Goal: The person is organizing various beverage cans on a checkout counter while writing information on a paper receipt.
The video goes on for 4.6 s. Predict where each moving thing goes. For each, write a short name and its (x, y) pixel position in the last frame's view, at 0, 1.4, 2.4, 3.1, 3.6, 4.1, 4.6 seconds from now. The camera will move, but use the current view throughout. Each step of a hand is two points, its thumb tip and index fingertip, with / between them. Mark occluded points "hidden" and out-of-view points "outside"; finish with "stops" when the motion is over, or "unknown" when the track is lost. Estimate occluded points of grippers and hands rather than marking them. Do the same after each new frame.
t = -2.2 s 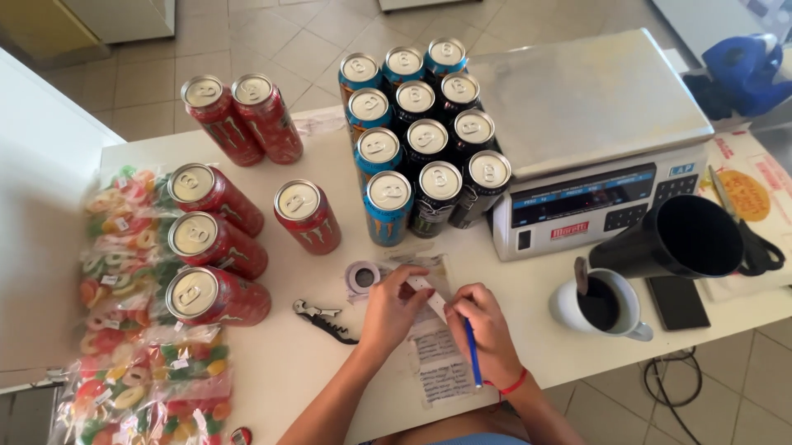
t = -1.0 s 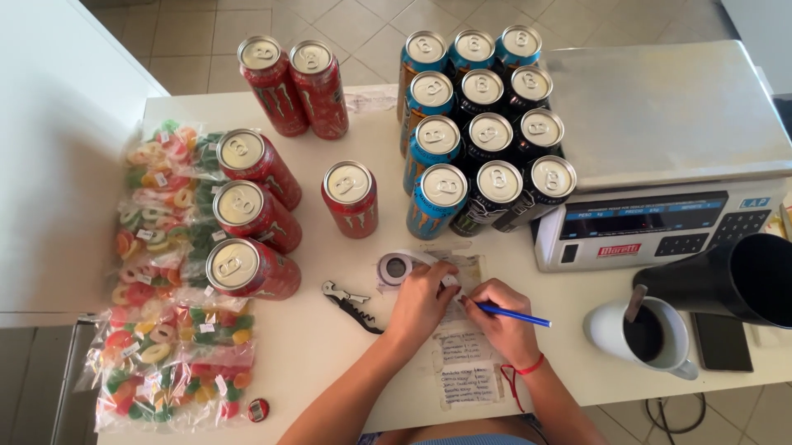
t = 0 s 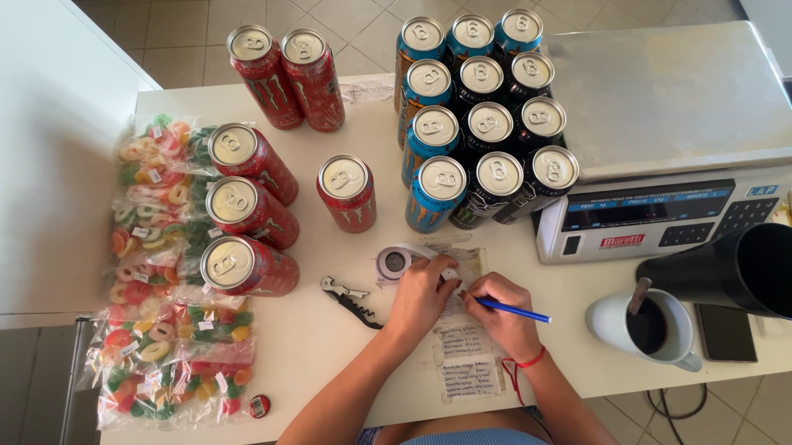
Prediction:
blue ballpoint pen: (510, 309) (511, 310) (526, 307) (487, 274) stops
left hand: (455, 281)/(455, 265) (454, 281)/(453, 266) (456, 281)/(454, 265) (466, 286)/(459, 256) (459, 287)/(453, 247) (367, 239)/(318, 207) (370, 217)/(327, 169)
right hand: (459, 293)/(471, 302) (465, 291)/(474, 301) (477, 287)/(482, 299) (472, 299)/(477, 289) (475, 302)/(472, 302) (405, 264)/(407, 267) (347, 212)/(367, 214)

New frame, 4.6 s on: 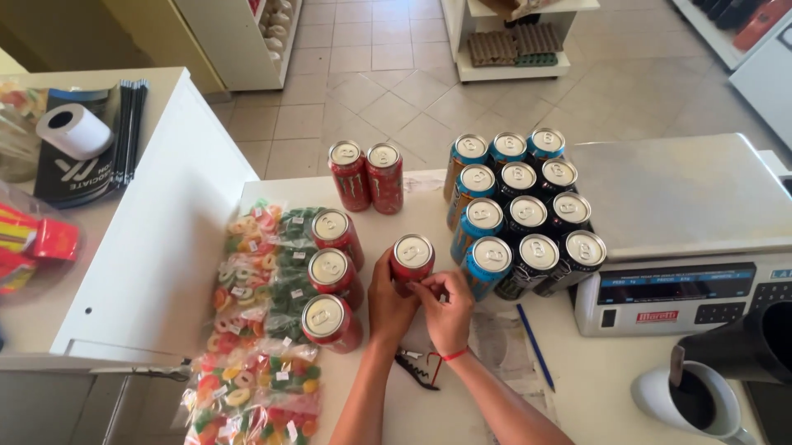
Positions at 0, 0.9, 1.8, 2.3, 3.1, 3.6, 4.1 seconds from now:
red Monster can: (412, 265) (408, 267) (357, 202) (337, 198) stops
red Monster can: (385, 178) (385, 178) (385, 178) (385, 178) (381, 196) (387, 278) (398, 271)
red Monster can: (350, 176) (350, 176) (350, 176) (350, 176) (350, 176) (350, 176) (341, 160)
left hand: (427, 286)/(393, 245) (423, 290)/(390, 252) (407, 342)/(415, 332) (423, 346)/(429, 336) stops
right hand: (411, 281)/(427, 283) (404, 290)/(429, 255) (345, 209)/(354, 174) (335, 198)/(336, 175) (382, 204)/(381, 189) (378, 297)/(372, 251) (353, 167)/(326, 158)

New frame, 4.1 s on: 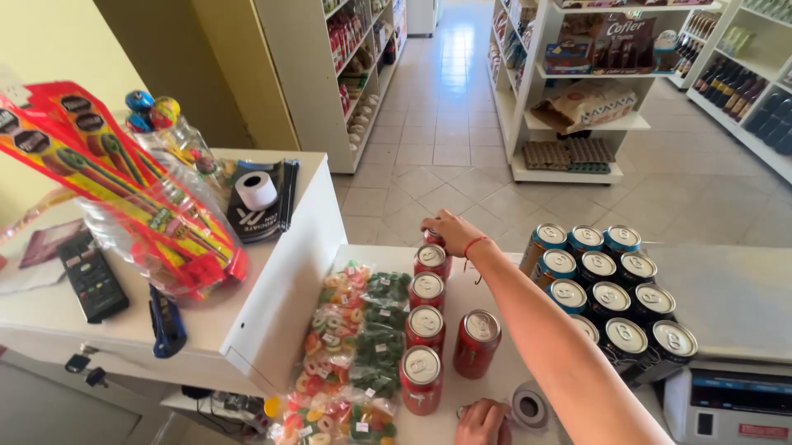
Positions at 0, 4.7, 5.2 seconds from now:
red Monster can: (434, 236) (472, 298) (472, 298)
right hand: (444, 243)/(421, 233) outside outside

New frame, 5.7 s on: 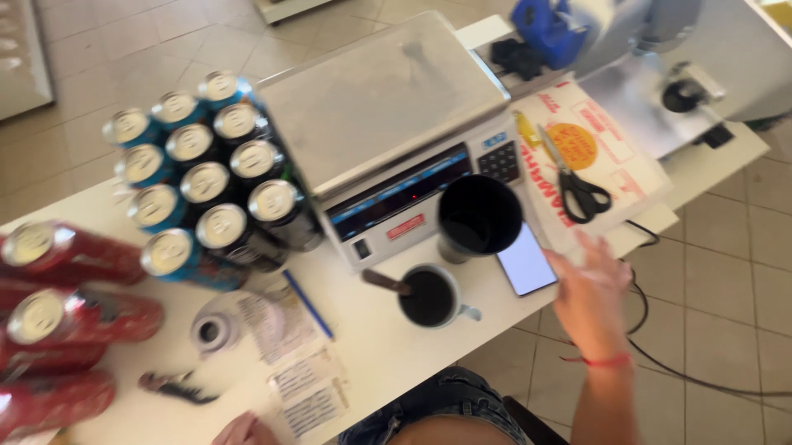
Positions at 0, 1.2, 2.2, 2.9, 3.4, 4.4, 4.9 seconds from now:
blue ballpoint pen: (308, 304) (282, 322) (292, 373) (292, 334) (289, 337) stops
roll of white price labels: (213, 331) (174, 336) (171, 333) (188, 326) stops
left hand: (245, 414)/(251, 414) (251, 330)/(253, 308) (252, 321)/(255, 311) (261, 319)/(261, 306) stops
right hand: (573, 288)/(545, 254) (289, 337)/(293, 328) (274, 341)/(292, 347) (273, 334)/(274, 329) stops

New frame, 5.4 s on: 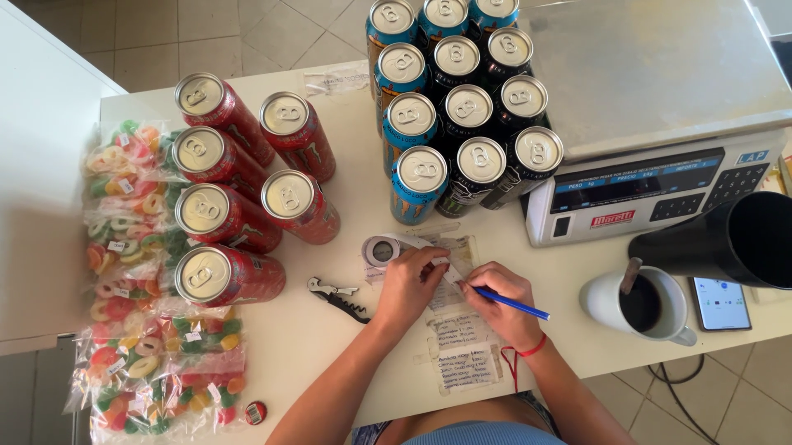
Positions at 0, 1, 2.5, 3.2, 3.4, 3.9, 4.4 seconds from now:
blue ballpoint pen: (507, 303) (508, 300) (478, 270) stops
red Monster can: (301, 206) (301, 206) (301, 206) (301, 206) (301, 206) (312, 208) (328, 212)
left hand: (441, 266)/(448, 254) (442, 265)/(447, 252) (450, 273)/(450, 253) (440, 279)/(435, 238) (339, 256)/(306, 236) (335, 245)/(268, 219) (370, 249)/(313, 218)
right hand: (462, 283)/(468, 290) (465, 280)/(472, 289) (468, 290)/(458, 274) (500, 297)/(497, 294) (512, 296)/(509, 295) (490, 300)/(484, 295) (484, 300)/(474, 293)

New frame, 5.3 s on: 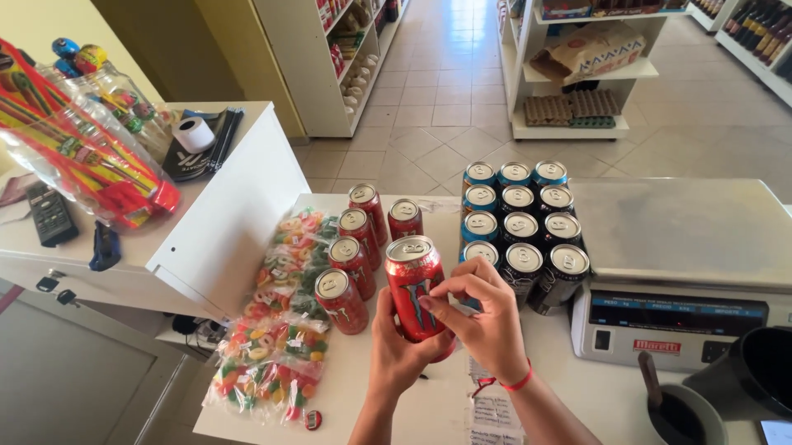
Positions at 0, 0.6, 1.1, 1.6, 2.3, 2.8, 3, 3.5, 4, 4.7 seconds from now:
red Monster can: (417, 289) (425, 303) (399, 292) (393, 296) (378, 304) stops
red Monster can: (406, 219) (406, 219) (406, 219) (406, 219) (406, 219) (403, 236) (408, 257) (419, 267) stops
left hand: (448, 329)/(419, 300) (451, 348)/(426, 288) (408, 320)/(387, 273) (413, 355)/(384, 324) (386, 379)/(375, 371) (386, 338)/(377, 343) (389, 334)/(377, 336) (396, 341)/(391, 346) (491, 357)/(497, 345) (511, 364)/(512, 343)
right hand: (423, 300)/(431, 297) (451, 313)/(462, 278) (421, 322)/(423, 293) (384, 310)/(389, 266) (374, 275)/(387, 241) (397, 239)/(397, 209) (403, 260)/(400, 229) (428, 275)/(433, 245) (506, 363)/(504, 356) (513, 382)/(508, 377)

